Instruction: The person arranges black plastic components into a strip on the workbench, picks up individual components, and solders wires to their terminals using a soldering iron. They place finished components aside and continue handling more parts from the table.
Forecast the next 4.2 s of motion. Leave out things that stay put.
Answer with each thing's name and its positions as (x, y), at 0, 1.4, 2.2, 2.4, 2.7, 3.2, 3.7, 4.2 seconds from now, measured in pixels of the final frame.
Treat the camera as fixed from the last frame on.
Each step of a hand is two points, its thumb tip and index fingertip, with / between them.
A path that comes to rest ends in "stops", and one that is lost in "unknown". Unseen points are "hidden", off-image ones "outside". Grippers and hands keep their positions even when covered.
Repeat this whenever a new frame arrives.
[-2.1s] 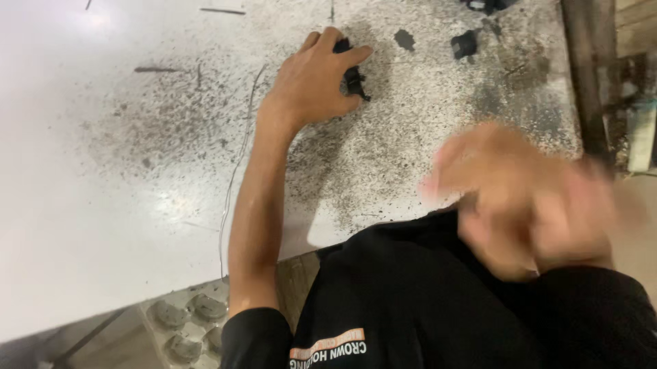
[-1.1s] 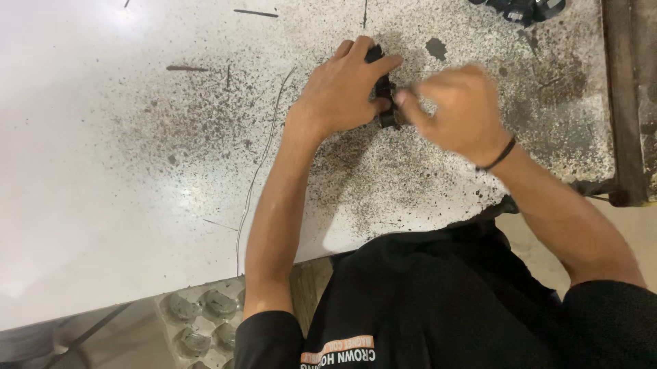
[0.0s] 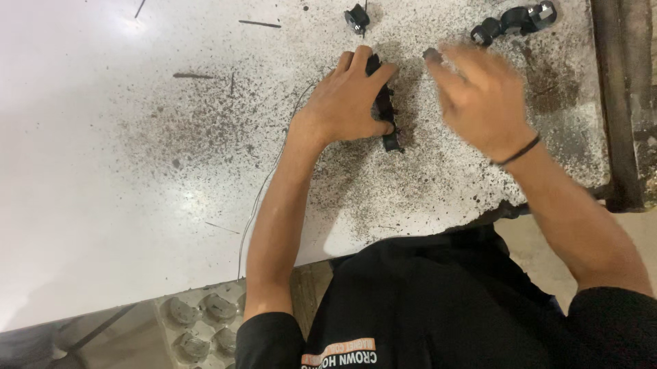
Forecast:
black plastic coil bobbin: hidden (510, 15) (414, 177) (398, 178) stops
black plastic coil bobbin: hidden hidden (533, 15) (533, 15) (526, 18) (402, 200) (404, 194) (404, 194)
black plastic coil bobbin: hidden hidden hidden hidden outside outside outside (426, 60)
left hand: (382, 136)/(393, 68) (381, 153)/(389, 143) (385, 166)/(386, 161) (382, 166)/(386, 161) (382, 168)/(391, 158) (387, 186)/(390, 176) (385, 190)/(389, 181) (390, 151)/(384, 137)
right hand: (444, 92)/(436, 86) (483, 55)/(482, 39) (419, 175)/(420, 169) (396, 187)/(406, 188) (502, 35)/(523, 19) (407, 206)/(414, 199) (476, 1)/outside (445, 72)/(432, 58)

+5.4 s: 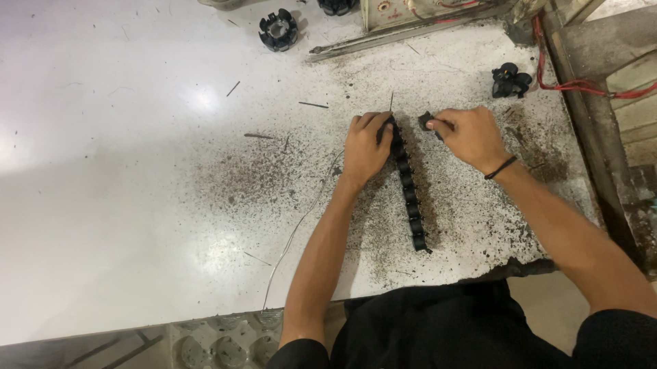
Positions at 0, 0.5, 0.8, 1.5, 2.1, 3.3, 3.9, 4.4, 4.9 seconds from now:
black plastic coil bobbin: (425, 122) (405, 118) (409, 116) hidden hidden hidden (412, 121) stops
black plastic coil bobbin: hidden hidden (492, 91) hidden hidden hidden hidden (419, 136) (419, 136)
black plastic coil bobbin: hidden hidden hidden (437, 150) (429, 141) hidden hidden (423, 151) (423, 151)
black plastic coil bobbin: hidden hidden hidden (499, 103) (499, 103) (499, 103) (428, 169) stops
black plastic coil bobbin: hidden hidden hidden (494, 118) (494, 118) (494, 118) (494, 118) (494, 118) (381, 94)
left hand: (388, 126)/(389, 113) (386, 124)/(388, 112) (406, 124)/(407, 107) (418, 128)/(426, 125) (415, 130)/(430, 120) (415, 148)/(427, 129) (416, 164)/(428, 130) (375, 101)/(367, 65) (248, 44)/(234, 11)
right hand: (429, 124)/(432, 122) (485, 88)/(488, 65) (484, 103)/(483, 97) (462, 160)/(443, 140) (432, 145)/(435, 142) (424, 165)/(430, 165) (428, 185)/(435, 179) (456, 163)/(461, 156) (481, 160)/(487, 151)

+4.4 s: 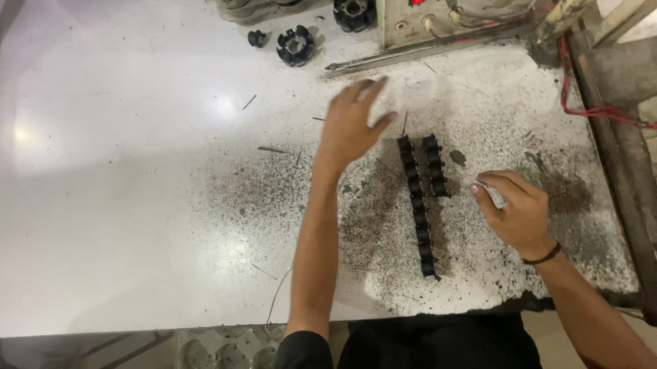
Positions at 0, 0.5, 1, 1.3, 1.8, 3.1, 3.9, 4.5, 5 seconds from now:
soldering iron with cream handle: outside outside outside outside outside outside (552, 279) (500, 226) (530, 287)
thin solder wire: (282, 282) (282, 282) (282, 282) (282, 282) (282, 282) (294, 242) (451, 252) (392, 283) (343, 309)
black plastic coil bobbin: (258, 39) (276, 65) (293, 88) (467, 194) (465, 223) (444, 205) stops
left hand: (390, 117)/(384, 81) (267, 57)/(256, 25) (300, 92)/(297, 78) (453, 176)/(453, 156) (424, 189)/(424, 182) (339, 156)/(339, 159) (439, 249)/(446, 244) (497, 237)/(508, 237) (414, 263)/(422, 253)
right hand: (472, 184)/(477, 177) (498, 182)/(505, 172) (486, 179)/(490, 170) (465, 195)/(468, 180) (465, 228)/(470, 225) outside (535, 272)/(557, 262) (480, 295)/(493, 268) (545, 282)/(528, 269)

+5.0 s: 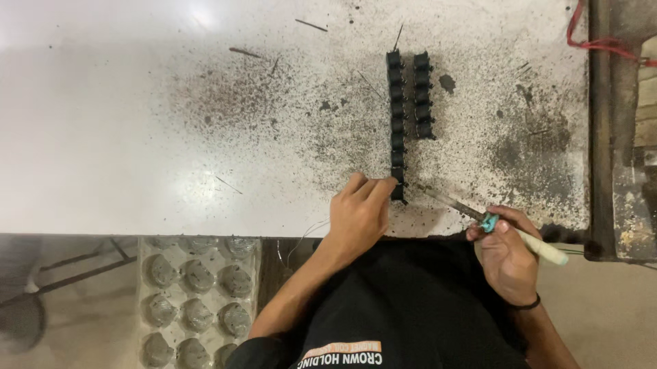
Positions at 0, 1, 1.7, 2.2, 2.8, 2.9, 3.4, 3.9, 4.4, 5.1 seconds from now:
soldering iron with cream handle: (490, 222) (473, 230) (468, 232) (471, 233) (470, 233) (474, 230) (467, 235) (473, 217) (469, 212) (473, 210)
thin solder wire: (308, 230) (314, 232) (320, 230) (321, 229) (322, 232) (321, 232) (324, 230) (324, 220) (327, 222) (324, 226)
left hand: (385, 193)/(394, 182) (397, 207)/(406, 196) (398, 211)/(405, 195) (401, 211)/(404, 197) (394, 209)/(403, 195) (393, 210)/(402, 195) (392, 206)/(403, 193) (396, 188)/(402, 177) (401, 196)/(406, 183) (396, 190)/(403, 181)
right hand: (504, 223)/(491, 211) (490, 233)/(482, 223) (484, 238)/(480, 224) (488, 239)/(484, 224) (488, 238)/(483, 223) (488, 239)/(485, 223) (488, 242)/(482, 225) (493, 229)/(485, 217) (490, 226)/(481, 213) (496, 221)/(485, 210)

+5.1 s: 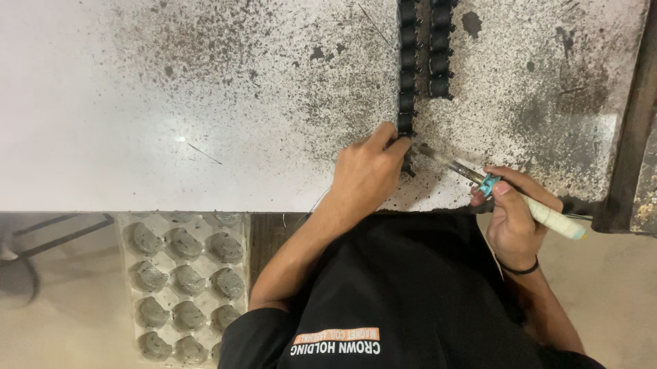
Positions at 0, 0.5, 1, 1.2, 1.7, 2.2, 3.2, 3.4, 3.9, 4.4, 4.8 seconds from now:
soldering iron with cream handle: (489, 186) (489, 187) (494, 184) (491, 186) (489, 170) (487, 168) (484, 168) (482, 168) (481, 168) (487, 167) (491, 163)
thin solder wire: (319, 200) hidden hidden hidden (316, 189) (317, 186) hidden hidden hidden hidden (408, 112)
left hand: (396, 153)/(404, 142) (401, 152)/(407, 142) (402, 148)/(408, 138) (404, 147)/(410, 136) (397, 126)/(409, 110) (403, 130)/(409, 121) (400, 126)/(406, 121) (400, 125)/(407, 120) (400, 125)/(407, 118) (401, 126)/(405, 120) (399, 119)/(403, 110)
right hand: (502, 186)/(491, 174) (504, 188)/(494, 174) (503, 187)/(493, 174) (507, 187)/(499, 171) (500, 173)/(493, 158) (499, 172)/(490, 155) (498, 171)/(490, 156) (496, 168)/(489, 152) (489, 170)/(486, 155) (493, 169)/(487, 154) (500, 167)/(497, 149)

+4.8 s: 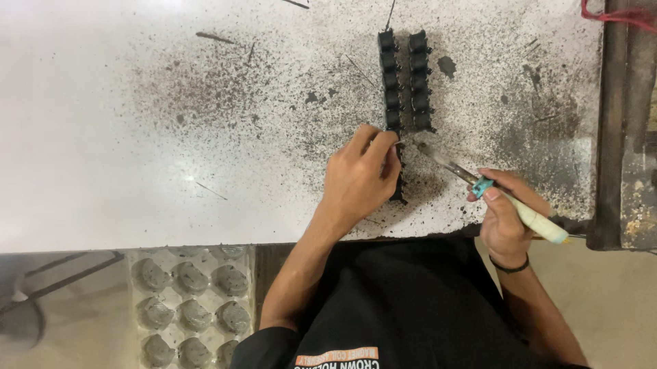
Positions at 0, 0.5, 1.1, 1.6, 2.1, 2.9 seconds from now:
soldering iron with cream handle: (483, 187) (466, 184) (474, 183) (475, 185) (479, 179) (493, 142)
thin solder wire: (398, 144) (400, 133) hidden hidden hidden (401, 120)
left hand: (391, 151)/(394, 142) (386, 142)/(394, 136) (391, 141)/(398, 136) (395, 146)/(397, 140) (395, 141)/(400, 136) (380, 138)/(386, 128)
right hand: (492, 191)/(487, 174) (474, 188)/(469, 170) (485, 186)/(478, 170) (489, 190)/(481, 173) (489, 184)/(481, 169) (506, 148)/(501, 135)

